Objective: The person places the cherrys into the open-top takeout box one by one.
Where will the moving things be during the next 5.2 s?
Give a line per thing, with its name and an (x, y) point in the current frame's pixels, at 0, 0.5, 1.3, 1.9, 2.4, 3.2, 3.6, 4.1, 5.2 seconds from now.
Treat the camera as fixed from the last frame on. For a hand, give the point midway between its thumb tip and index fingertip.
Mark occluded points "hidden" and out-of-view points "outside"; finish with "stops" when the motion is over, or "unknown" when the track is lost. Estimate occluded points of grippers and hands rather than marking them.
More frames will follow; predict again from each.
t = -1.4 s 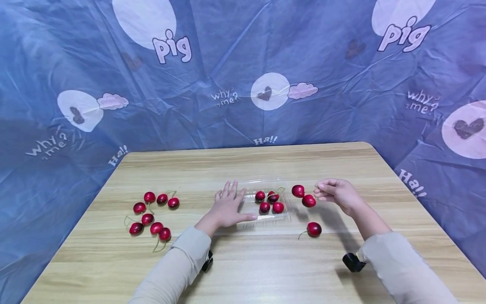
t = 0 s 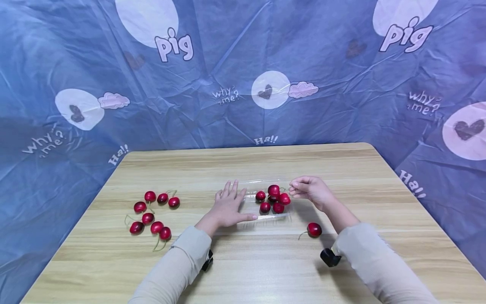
pair of red cherries on joined stems: (279, 195) (275, 200) (271, 207) stops
right hand: (297, 186) (291, 190) (282, 196) (279, 200) (279, 199) (290, 196) (301, 201) (304, 211) (306, 225)

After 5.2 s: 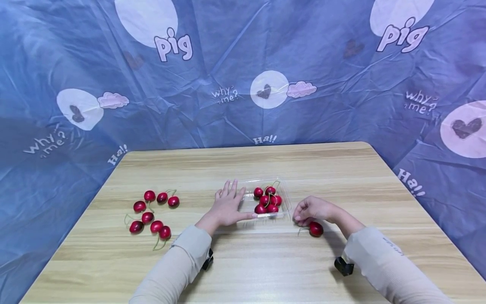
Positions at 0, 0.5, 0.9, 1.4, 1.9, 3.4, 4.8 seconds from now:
single red cherry with stem: (315, 229) (317, 230) (316, 232) (314, 226) (310, 216) (277, 199) (256, 200)
right hand: (303, 222) (308, 224) (310, 222) (312, 213) (311, 202) (286, 185) (266, 189)

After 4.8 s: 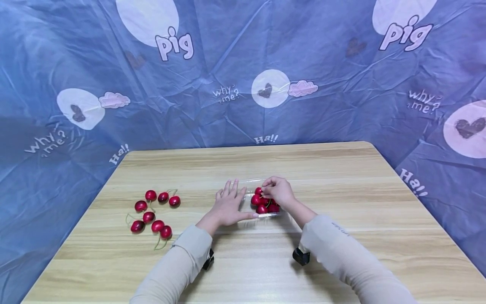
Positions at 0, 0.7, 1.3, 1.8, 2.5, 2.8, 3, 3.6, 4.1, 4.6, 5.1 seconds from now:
single red cherry with stem: (257, 200) (255, 203) (250, 209) stops
right hand: (267, 190) (267, 190) (270, 189) (277, 190) (287, 193) (289, 193) (288, 191) (279, 195) unknown

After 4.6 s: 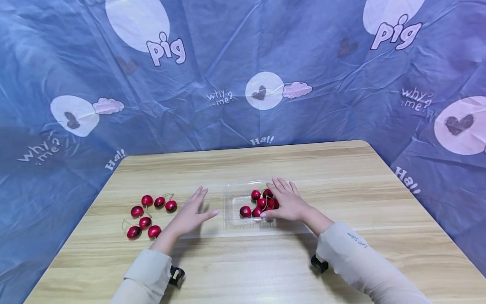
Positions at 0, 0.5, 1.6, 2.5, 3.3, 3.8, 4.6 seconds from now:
pair of red cherries on joined stems: (156, 232) (156, 232) (156, 232) (156, 232) (161, 234) (166, 233) (172, 229)
left hand: (215, 200) (200, 202) (170, 210) (153, 242) (158, 253) (158, 249) (162, 235)

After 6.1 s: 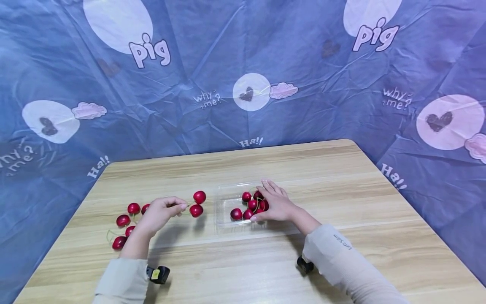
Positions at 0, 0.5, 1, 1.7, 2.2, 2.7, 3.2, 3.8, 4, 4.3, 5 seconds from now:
pair of red cherries on joined stems: (198, 203) (209, 200) (221, 199) (234, 199) (235, 199) (238, 199) (236, 200) stops
left hand: (189, 207) (201, 203) (213, 201) (228, 201) (231, 198) (236, 197) (236, 199) (236, 203) (234, 202) (228, 200) (214, 199)

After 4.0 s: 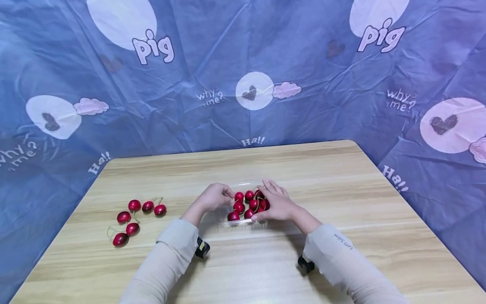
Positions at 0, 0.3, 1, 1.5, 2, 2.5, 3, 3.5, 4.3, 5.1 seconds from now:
left hand: (237, 203) (232, 201) (217, 200) (191, 200) (163, 204) (143, 206) (122, 208) (113, 216) (113, 225) (116, 235)

